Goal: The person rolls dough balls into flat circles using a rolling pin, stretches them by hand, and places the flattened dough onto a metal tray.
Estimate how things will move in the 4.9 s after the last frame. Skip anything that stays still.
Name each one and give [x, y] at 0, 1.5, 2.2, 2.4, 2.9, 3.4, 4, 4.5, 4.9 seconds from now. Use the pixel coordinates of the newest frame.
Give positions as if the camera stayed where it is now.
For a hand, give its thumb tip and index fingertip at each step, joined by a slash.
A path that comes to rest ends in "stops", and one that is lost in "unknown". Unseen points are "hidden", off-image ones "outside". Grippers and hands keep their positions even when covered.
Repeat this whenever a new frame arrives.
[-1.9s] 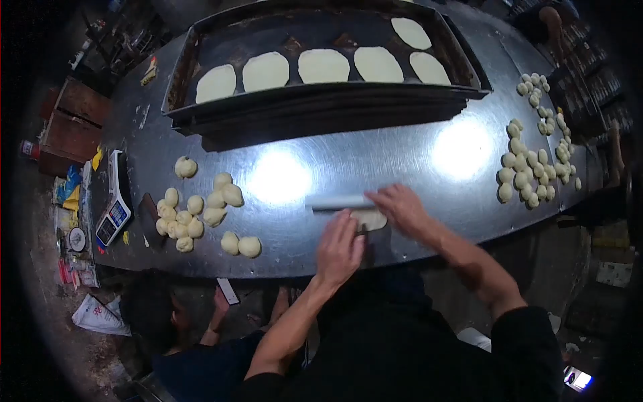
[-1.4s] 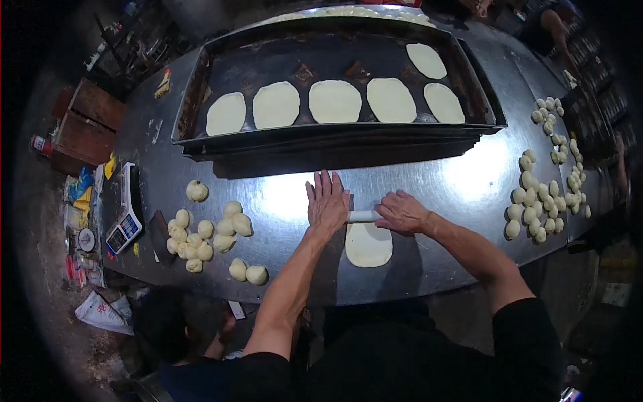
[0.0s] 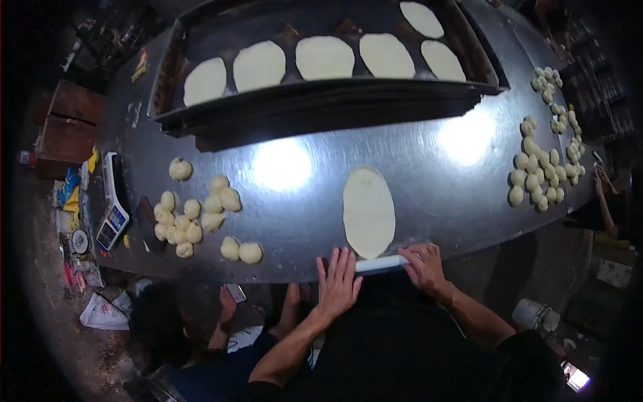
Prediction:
white rolling pin: [376, 264] hidden hidden hidden [355, 117] [355, 117] [355, 117] [350, 165] [371, 226]
pale dough piece: [369, 212] [411, 3] [375, 19] [376, 10] stops
pale dough piece: [230, 199] [230, 199] [230, 199] [230, 199] [220, 203] [356, 225] [376, 220] stops
left hand: [358, 275]/[348, 251] outside outside outside [226, 268]/[225, 260] [351, 219]/[345, 200] [376, 253]/[371, 221] [403, 262]/[396, 228] [355, 223]/[339, 203]
right hand: [405, 266]/[401, 250] outside outside outside [220, 211]/[217, 195] [355, 229]/[355, 211] [388, 237]/[387, 218] [384, 168]/[371, 151] [391, 225]/[387, 204]

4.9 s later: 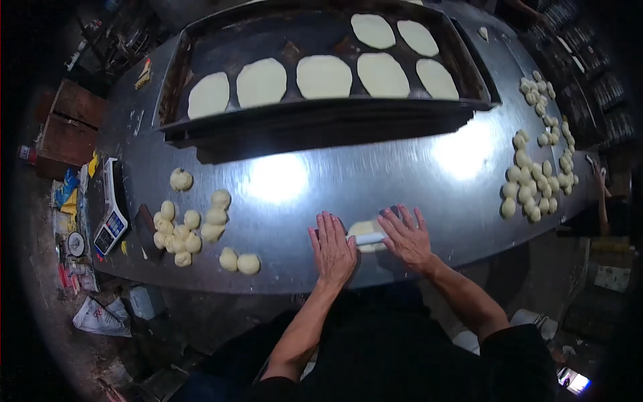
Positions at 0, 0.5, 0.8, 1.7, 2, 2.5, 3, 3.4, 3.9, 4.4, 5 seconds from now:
white rolling pin: [366, 239] [371, 238] [373, 255] [371, 268] [378, 182] [365, 137] stops
pale dough piece: [369, 236] [373, 221] [373, 230] [372, 225] [374, 221] [373, 238] [352, 110] [321, 2] [319, 35] stops
pale dough piece: [248, 263] [248, 263] [248, 263] [248, 263] [248, 263] [248, 263] [248, 263] [248, 263] [247, 264] [247, 264] [303, 246]
left hand: [351, 236]/[335, 217] [357, 221]/[344, 197] [355, 262]/[346, 238] [354, 280]/[348, 255] [360, 151]/[359, 131] [366, 209]/[365, 207] [339, 70]/[350, 50] outside [307, 9]/[303, 9] [178, 204]/[181, 193] [348, 256]/[343, 232]
right hand: [385, 239]/[381, 218] [394, 247]/[395, 231] [397, 265]/[398, 245] [400, 272]/[398, 255] [396, 157]/[398, 146] [386, 217]/[382, 204] [373, 71]/[364, 63] outside [331, 12]/[332, 13] [249, 262]/[248, 251] [347, 254]/[348, 230]

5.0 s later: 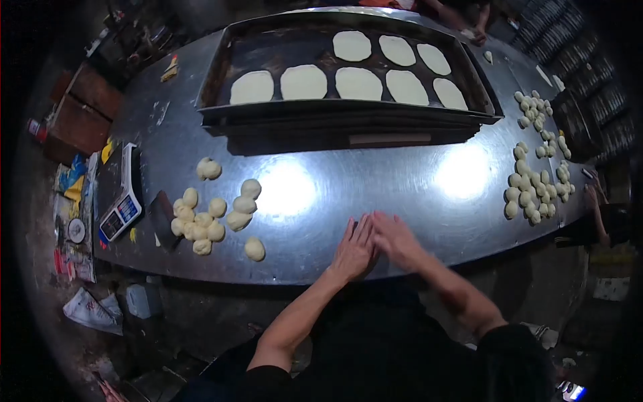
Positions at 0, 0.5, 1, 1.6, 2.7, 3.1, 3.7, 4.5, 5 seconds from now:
white rolling pin: [390, 139] [387, 143] [369, 201] [374, 191] [380, 242] [377, 210] [378, 140] stops
pale dough piece: [331, 237] [375, 224] [378, 222] [377, 216] [378, 217] [377, 223] [379, 227] [300, 2] [305, 50]
left hand: [375, 244]/[372, 221] [399, 243]/[389, 212] [393, 259]/[390, 232] [361, 161]/[350, 140] [364, 230]/[355, 204] [370, 209]/[358, 183] [375, 195]/[377, 190] outside [296, 30]/[291, 28]
right hand: [375, 241]/[375, 220] [399, 153]/[399, 141] [399, 212]/[388, 195] [395, 201]/[392, 185] [398, 252]/[399, 236] [401, 208]/[403, 191] [394, 199]/[392, 189] outside [311, 28]/[310, 26]

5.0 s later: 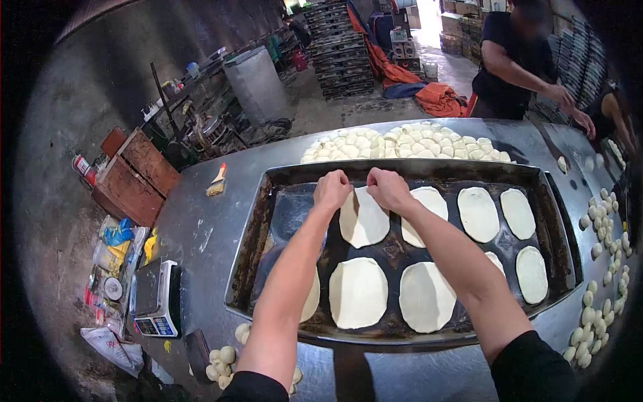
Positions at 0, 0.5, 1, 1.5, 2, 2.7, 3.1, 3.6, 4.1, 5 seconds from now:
white rolling pin: [438, 341] [438, 341] [438, 341] [438, 341] [423, 363] [409, 392] outside [409, 386] outside [418, 352]
left hand: [352, 185]/[346, 179] [218, 362]/[222, 345] outside outside outside [398, 371]/[386, 351] outside [397, 367]/[388, 350] outside outside
right hand: [370, 186]/[370, 180] outside/[308, 398] outside outside [442, 374]/[436, 362] [423, 394]/[429, 376] outside [428, 389]/[429, 371] outside outside

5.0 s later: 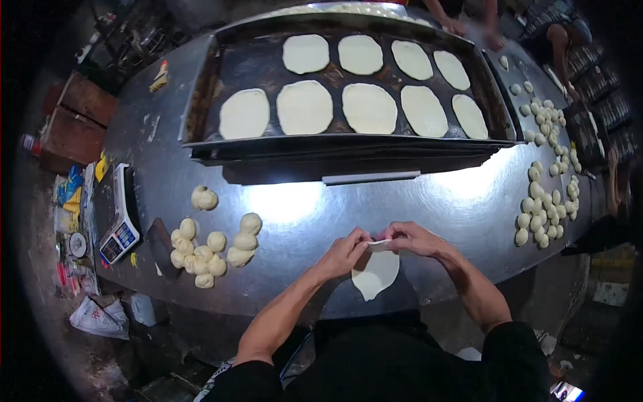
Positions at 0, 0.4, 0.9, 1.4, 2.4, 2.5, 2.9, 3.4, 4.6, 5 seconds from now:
white rolling pin: [372, 178] [372, 178] [372, 178] [372, 178] [372, 178] [372, 178] [372, 178] [360, 236] [377, 255] [372, 242]
pale dough piece: [375, 269] [345, 249] [233, 34] [254, 64] [253, 50] [253, 50] [253, 50] [253, 50] hidden hidden
pale dough piece: [250, 223] [250, 223] [250, 223] [250, 223] [367, 270] [372, 270] [370, 268] [373, 266] [374, 262] [373, 259]
left hand: [365, 244]/[366, 239] [324, 215]/[332, 183] [214, 22]/[219, 12] [242, 40]/[238, 43] [335, 285]/[330, 266] [366, 292]/[365, 270] [386, 294]/[381, 265] [398, 305]/[392, 278] [362, 255]/[349, 234] [351, 216]/[338, 195]
right hand: [388, 246]/[388, 237] [360, 214]/[351, 196] [237, 16]/[236, 19] [270, 41]/[270, 37] [371, 284]/[365, 267] [370, 288]/[369, 264] [395, 223]/[394, 211] [391, 244]/[383, 227] [402, 256]/[402, 237] [399, 249]/[394, 234]

